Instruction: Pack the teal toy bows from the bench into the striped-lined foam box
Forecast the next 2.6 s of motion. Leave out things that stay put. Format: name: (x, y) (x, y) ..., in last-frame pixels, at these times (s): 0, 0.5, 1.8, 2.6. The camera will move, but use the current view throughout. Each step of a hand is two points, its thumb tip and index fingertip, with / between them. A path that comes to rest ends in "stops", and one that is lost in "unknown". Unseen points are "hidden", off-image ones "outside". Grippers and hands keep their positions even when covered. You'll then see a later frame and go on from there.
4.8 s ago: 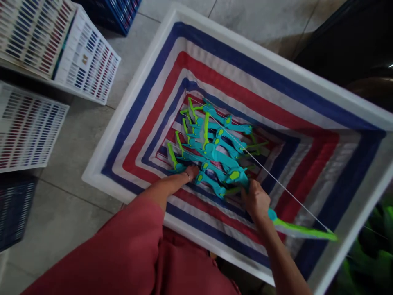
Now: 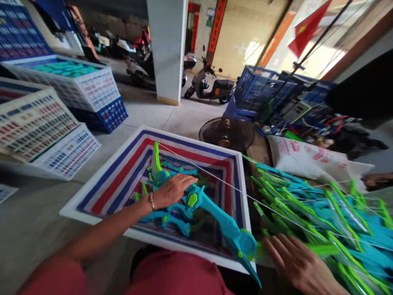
teal and green toy bow: (193, 199) (166, 189) (175, 186) (175, 186)
left hand: (181, 190)/(198, 184) (157, 187)/(164, 182) (169, 190)/(171, 190) (170, 190)/(171, 189)
right hand: (278, 249)/(263, 244) (239, 207)/(248, 211) (241, 211)/(254, 213) (241, 211)/(254, 214)

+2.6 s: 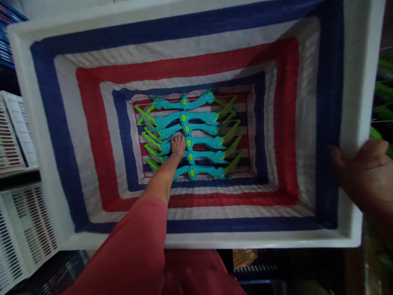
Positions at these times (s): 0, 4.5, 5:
teal and green toy bow: (187, 130) (178, 132) hidden
teal and green toy bow: hidden (248, 114) (187, 131)
left hand: (182, 140)/(183, 137) (196, 161)/(198, 157) (190, 143)/(187, 139)
right hand: (325, 150)/(364, 149) (230, 147)/(241, 127) (196, 130)/(197, 127)

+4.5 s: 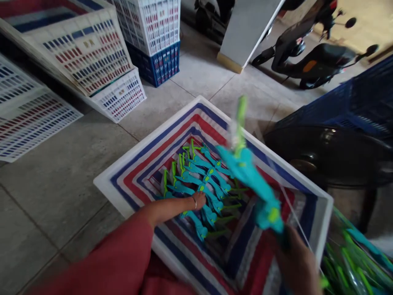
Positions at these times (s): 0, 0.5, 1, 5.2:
teal and green toy bow: (271, 213) (206, 180) (205, 180) hidden
left hand: (201, 207)/(204, 205) (201, 189)/(201, 184) (201, 189)/(202, 180) (209, 179)/(208, 178)
right hand: (256, 221)/(261, 215) (213, 186)/(214, 184) (212, 184)/(213, 182) (223, 167)/(218, 174)

